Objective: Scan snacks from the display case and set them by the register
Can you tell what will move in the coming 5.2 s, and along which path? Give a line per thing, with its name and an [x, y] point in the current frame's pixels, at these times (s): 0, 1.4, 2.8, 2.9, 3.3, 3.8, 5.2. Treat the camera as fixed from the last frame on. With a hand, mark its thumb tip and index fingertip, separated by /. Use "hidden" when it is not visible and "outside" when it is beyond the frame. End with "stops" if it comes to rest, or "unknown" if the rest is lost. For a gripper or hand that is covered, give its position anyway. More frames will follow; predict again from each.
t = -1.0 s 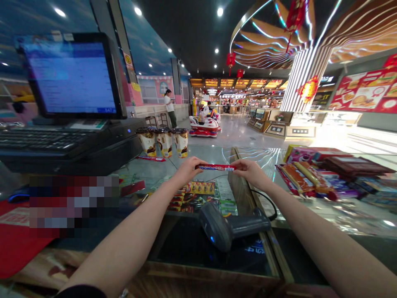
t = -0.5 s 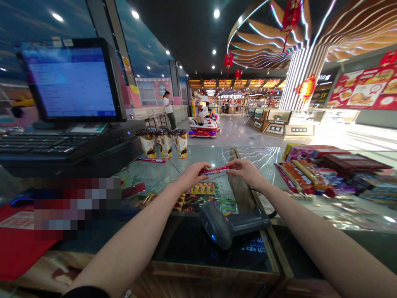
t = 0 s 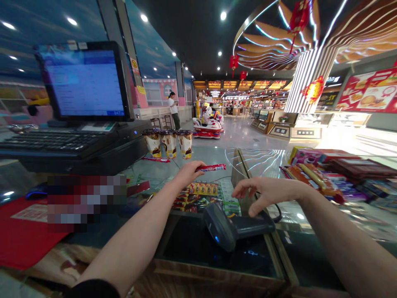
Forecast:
red Mentos candy roll: [211, 168] [205, 165] [207, 170] [207, 171] [208, 174] [199, 174] [155, 170]
gray handheld barcode scanner: [234, 226] [233, 188] [231, 207] [232, 209] [236, 209] stops
left hand: [203, 173]/[206, 169] [198, 170]/[201, 166] [199, 174]/[202, 170] [199, 175]/[202, 171] [199, 176]/[203, 172] [190, 177]/[191, 165] [142, 176]/[155, 168]
right hand: [250, 216]/[234, 200] [236, 200]/[232, 189] [236, 214]/[231, 201] [231, 198]/[230, 197] [223, 182]/[217, 176] [213, 182]/[209, 176] [161, 181]/[165, 177]

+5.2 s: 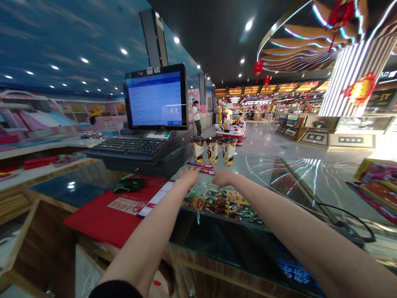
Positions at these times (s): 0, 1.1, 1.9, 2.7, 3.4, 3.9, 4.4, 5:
red Mentos candy roll: [204, 171] [200, 168] hidden [202, 163] stops
short orange snack bar: outside outside outside outside [393, 192] [390, 188] [392, 186] [378, 185]
left hand: [193, 177]/[201, 170] [191, 175]/[197, 166] [213, 171]/[220, 166] [276, 170]/[283, 168] [313, 173]/[324, 175] [349, 176]/[361, 176] unknown
right hand: [211, 182]/[212, 179] [207, 178]/[208, 173] [235, 174]/[232, 172] [321, 177]/[309, 173] [372, 183]/[357, 174] outside/[376, 181] outside/[385, 182] [393, 205]/[376, 183]

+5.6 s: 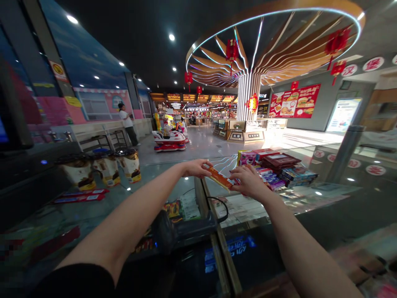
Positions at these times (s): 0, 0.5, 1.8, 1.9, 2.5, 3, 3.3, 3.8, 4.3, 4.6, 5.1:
gray handheld barcode scanner: [182, 230] [182, 230] [182, 230] [182, 230] [182, 230] [181, 238] [181, 223] [184, 207] [183, 208] [181, 221] [179, 230]
short orange snack bar: [220, 178] [200, 179] [165, 197] [165, 197] [164, 197] [161, 195] [159, 195] stops
left hand: [213, 177]/[214, 169] [192, 180]/[189, 172] [156, 203]/[165, 191] [157, 203]/[165, 191] [157, 199]/[162, 193] [154, 199]/[159, 193] [151, 198]/[155, 192] stops
right hand: [230, 187]/[228, 181] [213, 183]/[210, 180] [180, 195]/[180, 194] [180, 195]/[180, 194] [187, 200]/[183, 197] [190, 257]/[180, 230] [189, 236]/[183, 222] [192, 217]/[185, 206] [192, 219]/[185, 207] [191, 232]/[186, 215] [181, 212]/[183, 213]

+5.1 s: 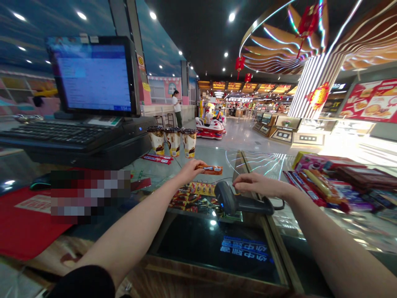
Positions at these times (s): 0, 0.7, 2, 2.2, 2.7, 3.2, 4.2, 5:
short orange snack bar: [210, 170] [214, 173] [193, 161] [184, 163] [178, 173] [177, 173] [173, 166] [174, 166]
left hand: [204, 171]/[207, 167] [205, 174]/[208, 169] [183, 158]/[179, 151] [177, 159]/[178, 152] [176, 166]/[183, 162] [174, 174]/[179, 172] [171, 172]/[174, 168] [167, 167]/[175, 162]
right hand: [236, 189]/[235, 190] [220, 173]/[220, 173] [202, 163]/[202, 161] [190, 168]/[190, 162] [180, 179]/[181, 176] [179, 180]/[179, 177] [174, 175]/[175, 171] [180, 172]/[182, 168]

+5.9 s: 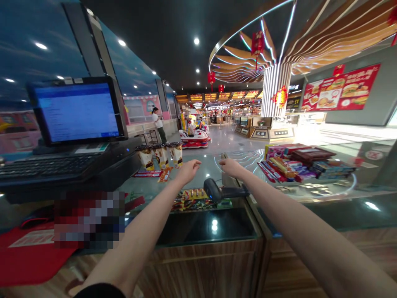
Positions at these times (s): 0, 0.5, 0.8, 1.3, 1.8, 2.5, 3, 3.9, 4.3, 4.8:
long gold and orange snack bar: [282, 167] [282, 167] [281, 166] [278, 164] [280, 164] [269, 160] [242, 161] [209, 173] [208, 175] [203, 174]
left hand: [197, 167]/[201, 164] [221, 163]/[224, 162] [233, 162]/[236, 161] [254, 162]/[257, 159] [266, 162]/[269, 155] [259, 155]/[252, 148] [229, 161]/[232, 151] [198, 178]/[200, 172] [199, 178]/[199, 174] [190, 177]/[192, 172]

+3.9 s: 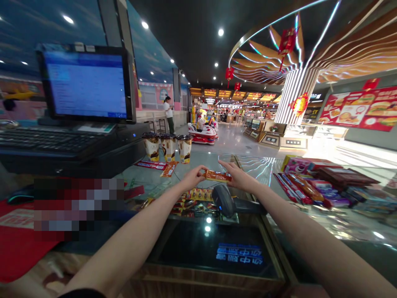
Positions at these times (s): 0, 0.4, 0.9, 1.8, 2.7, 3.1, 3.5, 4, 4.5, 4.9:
gray handheld barcode scanner: [234, 204] [234, 204] [234, 204] [235, 195] [236, 193] [238, 192] [243, 186] [244, 186] [238, 196] [235, 203]
long gold and orange snack bar: [218, 175] [217, 177] [211, 174] [207, 174] stops
left hand: [205, 179]/[208, 172] [206, 179]/[207, 174] [196, 176]/[199, 171] [194, 176]/[196, 171] stops
right hand: [230, 183]/[218, 161] [228, 184]/[217, 162] [240, 192]/[232, 180] [244, 204]/[235, 191] [245, 204]/[236, 191] [247, 203]/[238, 190] [252, 198]/[242, 186] [254, 198]/[244, 187] [250, 207]/[238, 192] [247, 218]/[235, 199]

